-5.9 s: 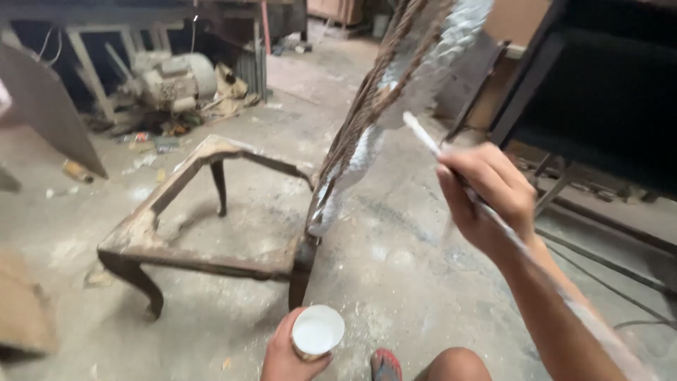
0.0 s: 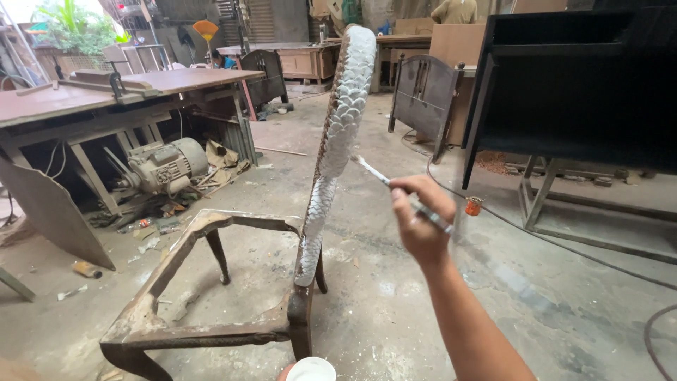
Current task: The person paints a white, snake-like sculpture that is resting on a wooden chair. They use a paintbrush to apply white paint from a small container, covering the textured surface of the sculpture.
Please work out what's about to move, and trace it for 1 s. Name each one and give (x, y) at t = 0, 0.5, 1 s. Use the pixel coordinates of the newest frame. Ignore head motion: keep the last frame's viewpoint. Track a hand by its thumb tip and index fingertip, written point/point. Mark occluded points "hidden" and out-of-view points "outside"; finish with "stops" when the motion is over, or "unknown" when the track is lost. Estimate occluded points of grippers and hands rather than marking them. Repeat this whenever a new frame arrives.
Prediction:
long thin paintbrush: (421, 208) (458, 211) (432, 289)
right hand: (395, 188)/(389, 184) (406, 170)/(398, 165) (396, 283)/(396, 289)

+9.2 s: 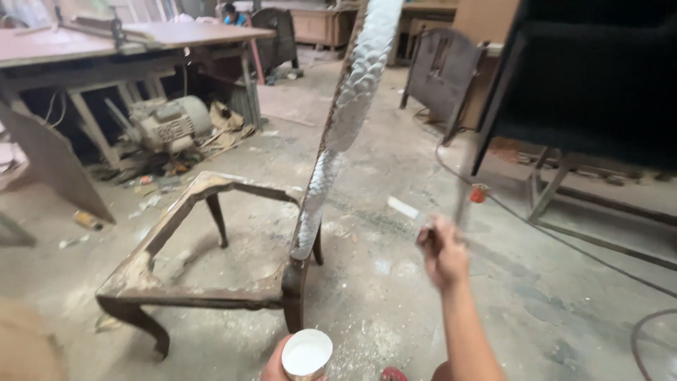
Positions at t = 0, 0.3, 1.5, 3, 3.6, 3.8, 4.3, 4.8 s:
long thin paintbrush: (439, 226) (419, 300) (357, 350) (460, 298) (453, 303) (443, 305) (409, 320) (397, 323)
small paper cup of white paint: hidden (305, 355) (314, 359) (440, 266) (427, 274) (417, 279) (378, 308) (362, 314)
wooden chair with carved snake backrest: (307, 224) (307, 224) (307, 224) (308, 249) (320, 229) (310, 230) stops
right hand: (442, 222)/(433, 219) (390, 277)/(379, 276) (331, 353)/(318, 365) (453, 266)/(422, 256) (442, 273)/(418, 263) (432, 274)/(405, 263) (386, 298)/(360, 292) (375, 299)/(347, 297)

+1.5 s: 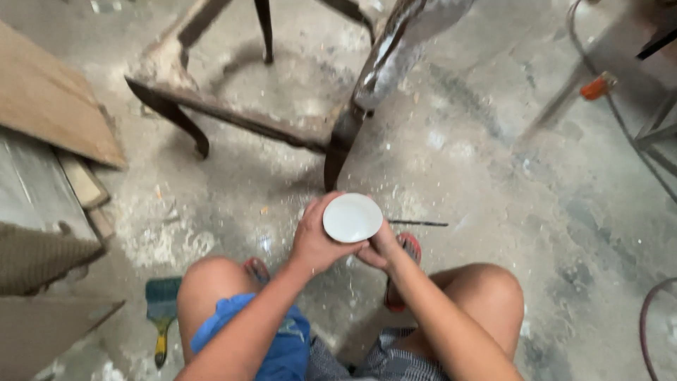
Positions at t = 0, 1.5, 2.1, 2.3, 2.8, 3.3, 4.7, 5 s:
long thin paintbrush: (398, 222) (554, 218) (543, 222) (528, 219) (481, 222) (461, 218) (463, 205) (456, 199)
small paper cup of white paint: (352, 218) (550, 173) (529, 178) (510, 179) (448, 197) (423, 195) (314, 205) (319, 205)
wooden chair with carved snake backrest: (365, 90) (381, 95) (402, 71) (388, 68) (410, 62) stops
left hand: (360, 249)/(341, 197) (363, 165)/(352, 120) (289, 155)/(286, 118) (276, 144)/(271, 119) (370, 293)/(366, 279) outside (331, 229)/(305, 184) (335, 225)/(309, 182)
right hand: (370, 216)/(353, 221) (570, 179)/(529, 152) (552, 183)/(522, 160) (538, 180)/(501, 154) (465, 190)/(432, 171) (447, 185)/(412, 170) (373, 204)/(379, 209) (375, 197)/(381, 204)

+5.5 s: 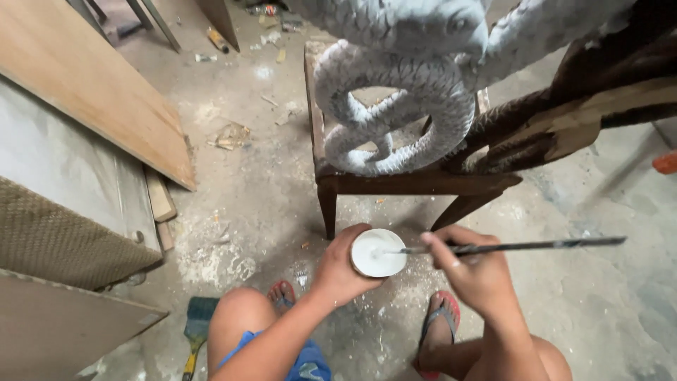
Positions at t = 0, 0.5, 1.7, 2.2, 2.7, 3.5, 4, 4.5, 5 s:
long thin paintbrush: (495, 248) (519, 228) (436, 228) (453, 242) (452, 176) (466, 163) (468, 164) (405, 166) (451, 167)
small paper cup of white paint: (378, 254) (361, 243) (304, 219) (270, 214) (288, 219) (297, 216) (299, 216) (304, 217) (310, 215)
left hand: (386, 277)/(369, 228) (373, 268)/(354, 221) (327, 230)/(298, 219) (310, 231)/(261, 206) (319, 239)/(280, 202) (328, 240)/(290, 202) (329, 241)/(294, 201) (334, 238)/(300, 202) (338, 239)/(303, 201)
right hand: (424, 238)/(428, 257) (464, 214)/(463, 229) (433, 215)/(409, 212) (426, 213)/(417, 202) (441, 154)/(425, 141) (445, 137)/(429, 127) (444, 138)/(428, 130) (404, 151)/(387, 138) (434, 137)/(416, 129)

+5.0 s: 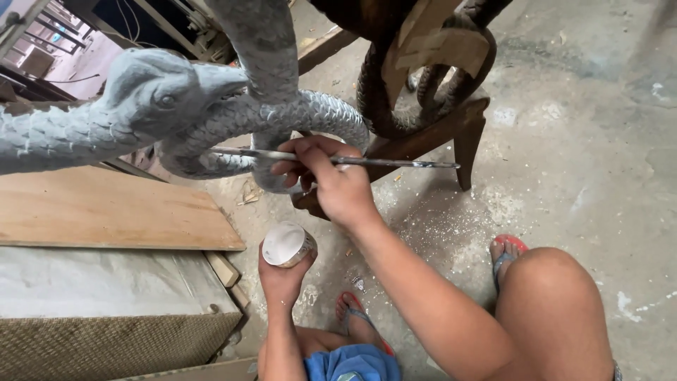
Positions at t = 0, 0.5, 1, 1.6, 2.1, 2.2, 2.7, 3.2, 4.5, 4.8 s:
long thin paintbrush: (333, 160) (304, 164) (311, 185) (347, 172) (336, 155) (337, 156) (356, 218) (345, 219) (381, 184) (367, 179)
small paper cup of white paint: (288, 244) (287, 246) (283, 248) (285, 247) (277, 250) (276, 253) (300, 260) (320, 259) (285, 252) (284, 250)
left hand: (319, 253)/(280, 234) (318, 254)/(278, 235) (318, 254)/(278, 235) (315, 258)/(275, 236) (306, 259)/(267, 237) (304, 260)/(265, 237) (323, 278)/(283, 241) (335, 279)/(304, 244) (312, 262)/(272, 241) (312, 259)/(271, 240)
right hand: (296, 147)/(279, 149) (315, 154)/(292, 154) (309, 175)/(295, 176) (310, 162)/(294, 163) (283, 148)/(270, 153) (282, 150)/(269, 155) (290, 245)/(293, 242) (310, 250)/(315, 248) (357, 175)/(348, 173) (359, 170)/(346, 169)

